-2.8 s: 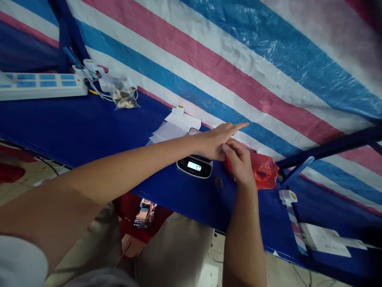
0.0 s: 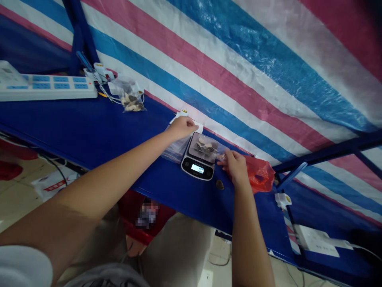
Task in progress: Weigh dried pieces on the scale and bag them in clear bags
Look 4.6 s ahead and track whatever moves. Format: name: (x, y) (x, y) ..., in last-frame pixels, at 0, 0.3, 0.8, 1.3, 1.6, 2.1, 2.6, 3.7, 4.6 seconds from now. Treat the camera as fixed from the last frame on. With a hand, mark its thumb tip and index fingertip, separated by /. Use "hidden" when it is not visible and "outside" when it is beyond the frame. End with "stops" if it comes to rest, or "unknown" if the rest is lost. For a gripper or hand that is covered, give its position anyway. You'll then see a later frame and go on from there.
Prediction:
left hand: (199, 127)/(194, 129) (188, 126)/(184, 129) (187, 127)/(172, 134) (191, 132)/(187, 113) (181, 123)/(187, 121) (178, 135)/(176, 139) (191, 134)/(184, 126) (187, 127)/(176, 139) (186, 128)/(180, 136)
right hand: (224, 147)/(224, 156) (241, 143)/(237, 153) (240, 149)/(252, 163) (243, 159)/(240, 157) (247, 158)/(250, 162) (245, 158)/(250, 160) (250, 152)/(245, 153) (239, 149)/(234, 157) (215, 184)/(219, 180)

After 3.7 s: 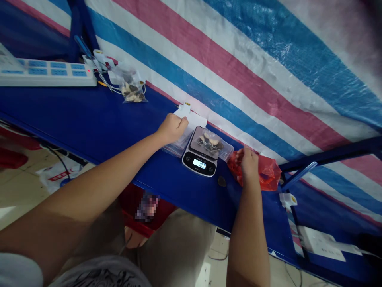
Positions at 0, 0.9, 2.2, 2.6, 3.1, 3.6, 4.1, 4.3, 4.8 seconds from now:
clear bag of dried pieces: (212, 144) (212, 144) (212, 144) (212, 144) (212, 144) (212, 144) (199, 108) (172, 96) (148, 83)
red plastic bag: (261, 172) (261, 172) (263, 168) (255, 170) (265, 172) (267, 165) stops
left hand: (190, 119)/(177, 132) (188, 120)/(182, 129) (187, 117)/(178, 126) (187, 118)/(179, 126) (185, 115)/(176, 124) (170, 105)/(168, 107) (143, 131)/(142, 134) (144, 133)/(144, 136) (140, 128)/(140, 132)
right hand: (244, 145)/(239, 154) (217, 181)/(222, 176) (301, 148)/(296, 142) (258, 170)/(257, 163) (324, 182)/(329, 178) (236, 150)/(239, 152) (210, 89)/(202, 77) (173, 70)/(167, 73) (161, 98)/(170, 101)

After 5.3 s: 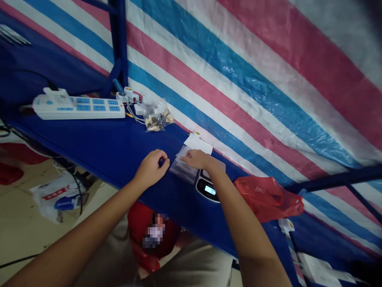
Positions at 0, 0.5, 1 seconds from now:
empty clear zip bag: (184, 164) (182, 164) (224, 232)
left hand: (168, 159)/(166, 161) (168, 159)/(165, 160) (241, 243)/(255, 217)
right hand: (183, 160)/(187, 160) (191, 161)/(189, 161) (251, 235)/(249, 238)

